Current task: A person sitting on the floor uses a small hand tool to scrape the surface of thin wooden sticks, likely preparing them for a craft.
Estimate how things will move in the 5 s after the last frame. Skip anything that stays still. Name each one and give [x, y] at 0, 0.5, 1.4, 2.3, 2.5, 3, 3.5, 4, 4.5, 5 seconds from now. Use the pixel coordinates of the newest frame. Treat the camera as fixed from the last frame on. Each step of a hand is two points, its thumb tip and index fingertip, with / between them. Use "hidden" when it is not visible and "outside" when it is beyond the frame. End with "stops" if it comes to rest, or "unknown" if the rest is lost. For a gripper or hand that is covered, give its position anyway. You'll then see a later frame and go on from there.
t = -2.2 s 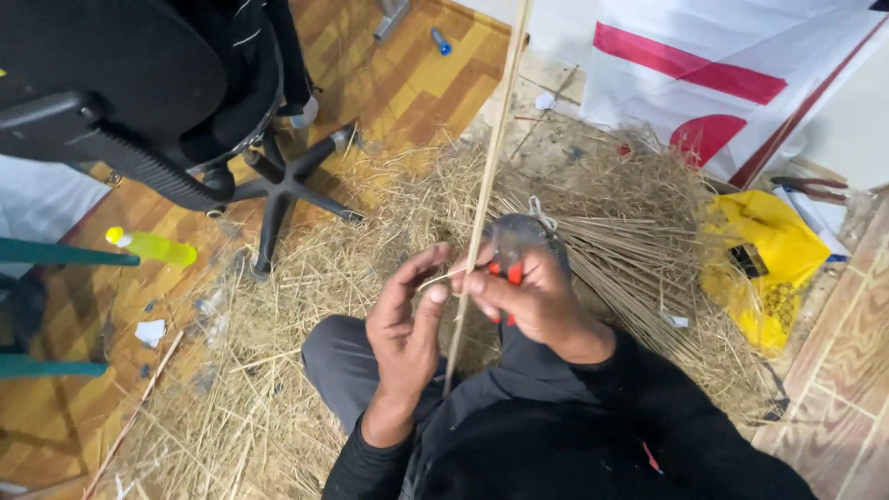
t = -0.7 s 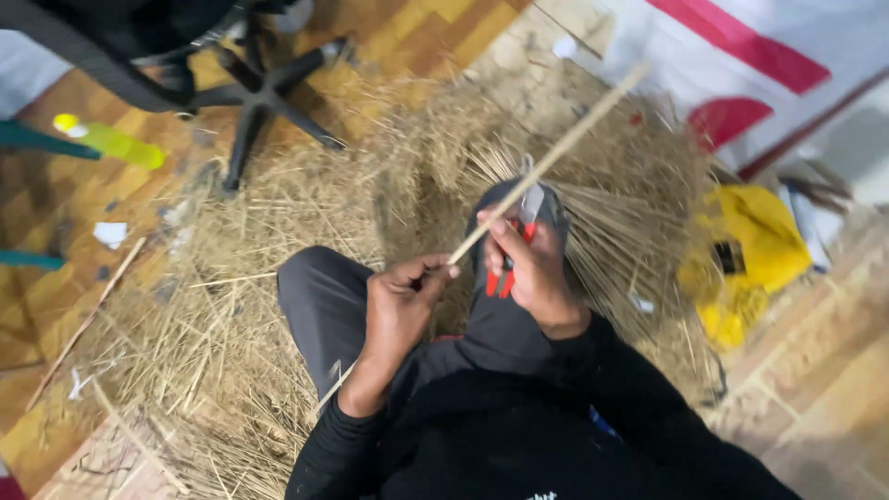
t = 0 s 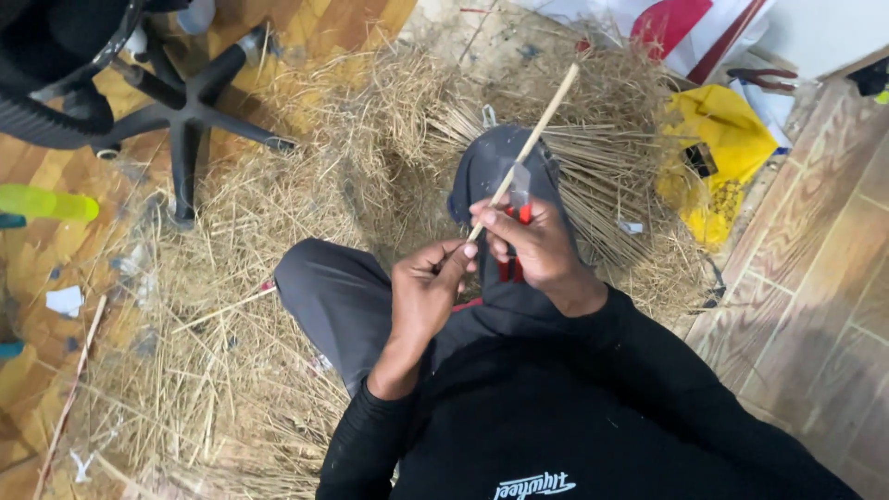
thin bamboo stick: [503, 187] [532, 201] [481, 193] [476, 193] [475, 194] [486, 196] [497, 202] [493, 172] stops
red utility knife: [515, 222] [557, 220] [493, 236] [491, 239] [491, 238] [512, 217] [532, 205] [528, 246] [507, 231] [514, 222]
left hand: [469, 249]/[471, 246] [486, 266]/[490, 263] [448, 272]/[451, 264] [449, 272]/[450, 264] [446, 271]/[450, 265] [452, 276]/[456, 271] [462, 275]/[466, 273] [463, 239]/[466, 237] [468, 244]/[469, 242] [468, 252]/[470, 253]
right hand: [486, 210]/[478, 205] [534, 197]/[521, 188] [460, 238]/[453, 225] [460, 239]/[458, 230] [463, 234]/[460, 230] [483, 207]/[478, 202] [504, 186]/[498, 180] [514, 234]/[500, 224] [495, 238]/[485, 224] [500, 232]/[484, 221]

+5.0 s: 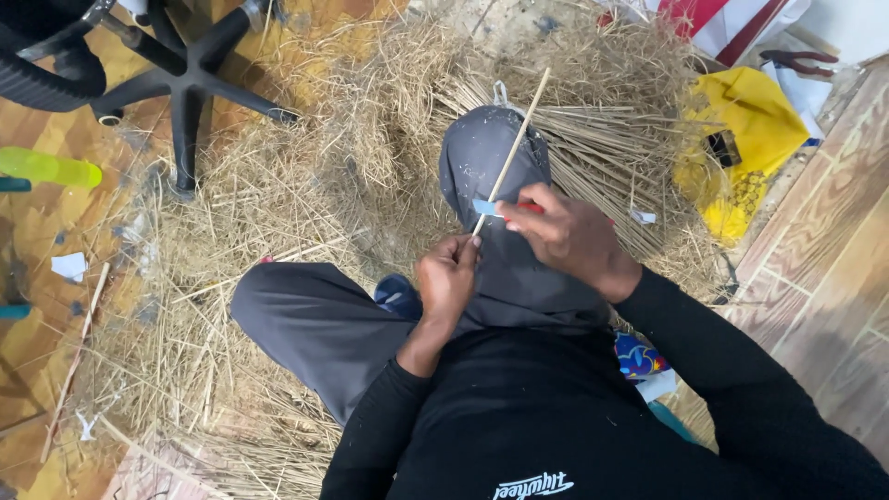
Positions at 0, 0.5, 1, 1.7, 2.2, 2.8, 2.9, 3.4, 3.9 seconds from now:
red utility knife: [525, 214] [513, 234] [540, 182] [522, 220] [534, 190] [532, 176] [512, 218] [520, 211] [548, 142]
right hand: [509, 224]/[494, 211] [499, 246]/[490, 238] [530, 184]/[524, 178] [510, 220]/[497, 215] [522, 191]/[523, 192] [530, 178]/[523, 165] [499, 230]/[486, 225] [505, 213]/[497, 208] [548, 139]/[538, 131]

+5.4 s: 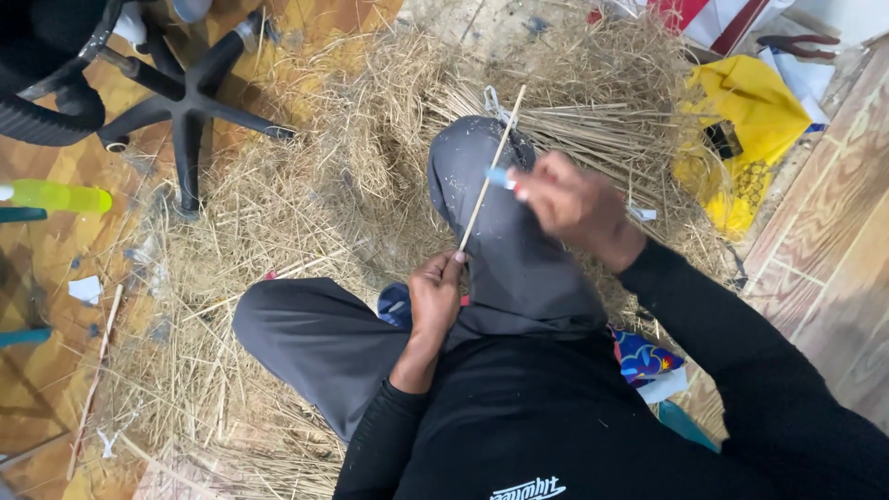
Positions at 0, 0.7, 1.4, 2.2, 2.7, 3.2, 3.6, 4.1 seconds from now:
red utility knife: [529, 187] [521, 200] [533, 175] [515, 212] [517, 209] [512, 230] [514, 227] [532, 164]
right hand: [522, 192]/[513, 187] [509, 207]/[491, 198] [530, 176]/[513, 164] [502, 211]/[498, 210] [500, 208]/[500, 201] [506, 241]/[492, 238] [503, 238]/[484, 232] [527, 171]/[513, 161]

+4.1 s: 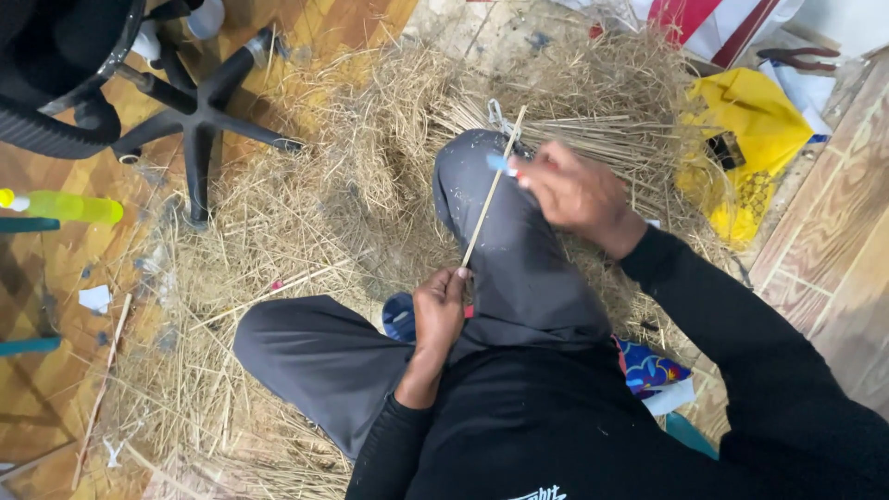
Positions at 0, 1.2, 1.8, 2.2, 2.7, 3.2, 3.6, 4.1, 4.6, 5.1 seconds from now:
thin bamboo stick: [490, 196] [391, 208] [393, 211] [394, 208] [415, 209] [432, 207] [435, 210] [435, 217] [428, 208] [496, 154]
red utility knife: [531, 174] [504, 291] [528, 179] [513, 320] [526, 276] [525, 260] [534, 224] [515, 277] [518, 254] [561, 221]
left hand: [463, 272]/[473, 274] [389, 284]/[400, 285] [390, 286]/[401, 288] [389, 280]/[401, 284] [407, 280]/[418, 286] [415, 280]/[426, 287] [418, 281]/[429, 286] [419, 282]/[431, 286] [413, 280]/[424, 285] [464, 242]/[472, 239]
right hand: [526, 181]/[512, 171] [506, 299]/[488, 284] [525, 183]/[505, 154] [522, 328]/[500, 307] [527, 288]/[507, 257] [527, 266]/[500, 232] [540, 229]/[514, 181] [519, 276]/[486, 241] [523, 256]/[495, 222] [532, 229]/[531, 202]

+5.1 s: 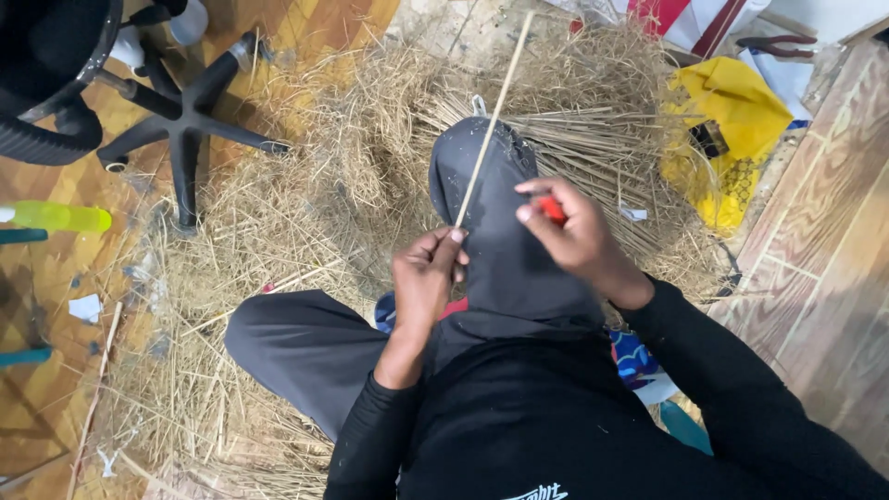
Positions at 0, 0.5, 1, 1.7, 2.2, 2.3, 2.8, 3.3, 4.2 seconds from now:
thin bamboo stick: [485, 144] [513, 152] [519, 160] [496, 150] [493, 151] [493, 149] [492, 162] stops
red utility knife: [551, 210] [522, 222] [523, 224] [511, 219] [517, 199] [515, 192] [529, 180] [509, 205] [512, 214]
left hand: [456, 233]/[463, 231] [477, 260]/[469, 252] [479, 260]/[474, 252] [470, 232]/[476, 236] [470, 234]/[474, 235] [469, 232]/[475, 234] [466, 239]/[471, 240] [461, 242]/[466, 241] [460, 244]/[471, 247]
right hand: [522, 218]/[521, 192] [490, 222]/[490, 219] [491, 228]/[491, 220] [503, 221]/[493, 207] [507, 197]/[509, 195] [507, 192]/[498, 185] [513, 181]/[514, 174] [499, 210]/[488, 200] [498, 226]/[489, 217]

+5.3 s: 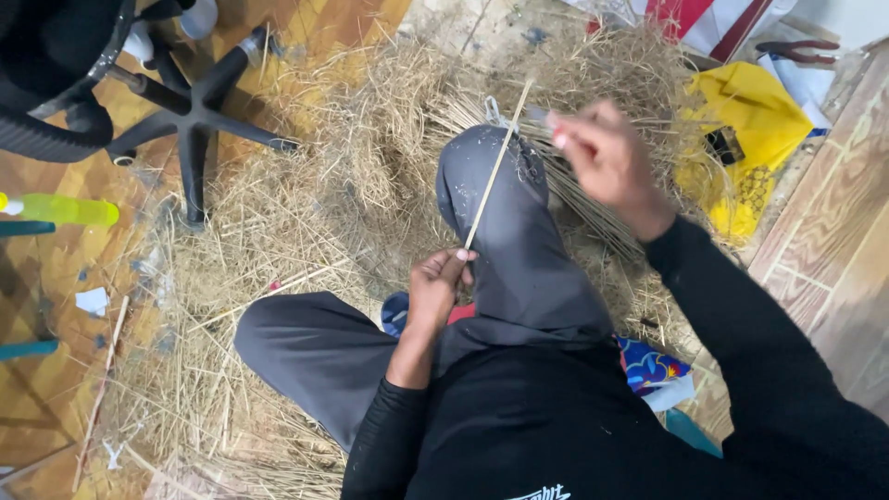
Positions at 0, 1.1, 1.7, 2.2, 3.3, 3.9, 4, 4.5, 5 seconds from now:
thin bamboo stick: [495, 172] [499, 142] [478, 203] [497, 136] [489, 167] [500, 134] [499, 135] [480, 178] [496, 149]
red utility knife: [567, 131] [520, 211] [521, 205] [515, 206] [590, 104] [509, 202] [508, 202] [511, 198] [515, 195]
left hand: [462, 254]/[473, 258] [469, 226]/[482, 239] [452, 279]/[461, 293] [471, 215]/[479, 230] [461, 239]/[471, 257] [471, 212]/[478, 231] [470, 216]/[477, 234] [454, 256]/[464, 271] [471, 203]/[472, 221]
right hand: [560, 141]/[549, 122] [499, 222]/[489, 210] [495, 217]/[498, 209] [497, 213]/[489, 206] [588, 99]/[583, 98] [496, 211]/[481, 199] [492, 213]/[480, 198] [488, 209]/[484, 201] [490, 203]/[487, 193]

